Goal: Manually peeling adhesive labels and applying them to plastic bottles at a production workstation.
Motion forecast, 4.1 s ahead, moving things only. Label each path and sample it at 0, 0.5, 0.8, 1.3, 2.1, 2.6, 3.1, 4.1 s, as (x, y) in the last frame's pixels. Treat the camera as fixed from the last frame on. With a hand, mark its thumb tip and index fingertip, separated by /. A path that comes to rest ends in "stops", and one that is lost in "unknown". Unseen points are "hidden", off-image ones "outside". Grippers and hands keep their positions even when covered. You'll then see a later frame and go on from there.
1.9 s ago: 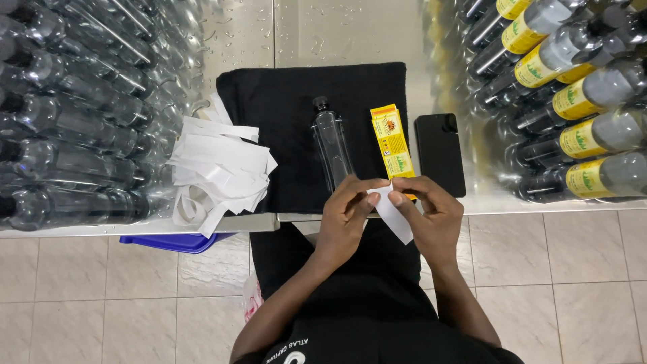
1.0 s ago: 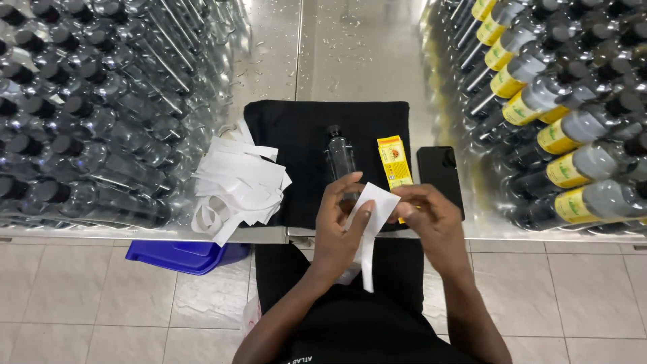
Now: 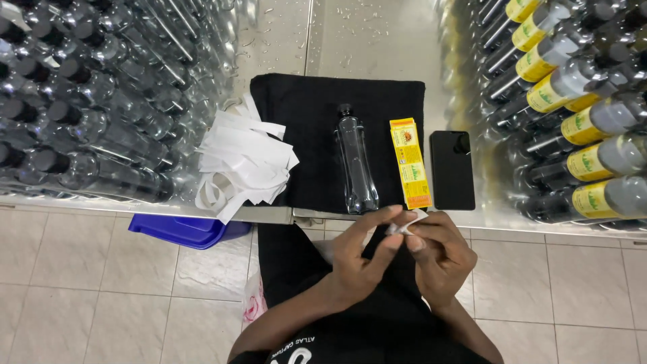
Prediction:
yellow adhesive label: (407, 221) (379, 209) (376, 182) (472, 179) (377, 176) (369, 183) (354, 156) (357, 150)
white label backing strip: (403, 224) (373, 216) (303, 164) (241, 150) hidden hidden hidden hidden
left hand: (401, 240)/(399, 211) (363, 209)/(368, 204) (281, 162)/(285, 160) (196, 133)/(177, 126) (358, 191)/(343, 173) (334, 177)/(330, 182) (327, 158)/(318, 168) (330, 154)/(319, 163)
right hand: (411, 237)/(409, 229) (382, 223)/(381, 216) (415, 201)/(415, 192) (498, 196)/(502, 189) (369, 238)/(364, 217) (386, 183)/(390, 180) (372, 151)/(376, 149) (373, 143)/(378, 141)

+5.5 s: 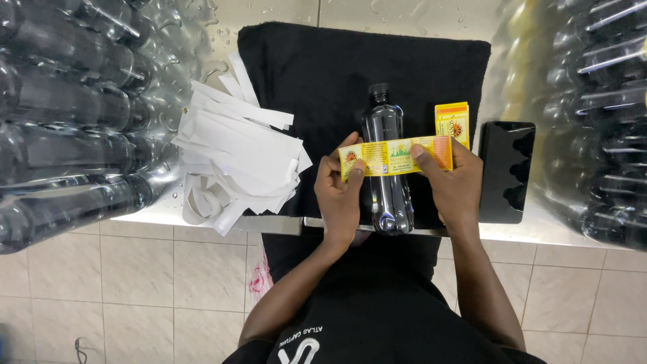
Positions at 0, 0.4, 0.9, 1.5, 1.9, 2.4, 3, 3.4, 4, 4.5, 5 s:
clear plastic bottle with black cap: (386, 162) (386, 162) (439, 200) (455, 203) (443, 232) (397, 266) (400, 225) (406, 223) (414, 235) (416, 232) (425, 233)
yellow adhesive label: (394, 157) (396, 154) (438, 210) (452, 227) (442, 258) (413, 283) (413, 239) (415, 242) (418, 247) (421, 244) (432, 249)
left hand: (365, 164)/(351, 173) (372, 164)/(361, 173) (423, 236)/(385, 213) (436, 280)/(431, 259) (410, 288)/(434, 246) (328, 309)/(379, 202) (447, 262)/(407, 174) (452, 259)/(416, 180) (446, 264)/(429, 199) (449, 253)/(435, 195) (478, 264)/(441, 200)
right hand: (411, 149)/(420, 148) (408, 153)/(416, 153) (412, 241)/(414, 195) (410, 236)/(424, 207) (397, 241)/(436, 218) (388, 273)/(432, 248) (408, 286)/(385, 228) (395, 275)/(411, 217) (405, 282)/(436, 231) (410, 271)/(455, 235) (415, 264)/(462, 234)

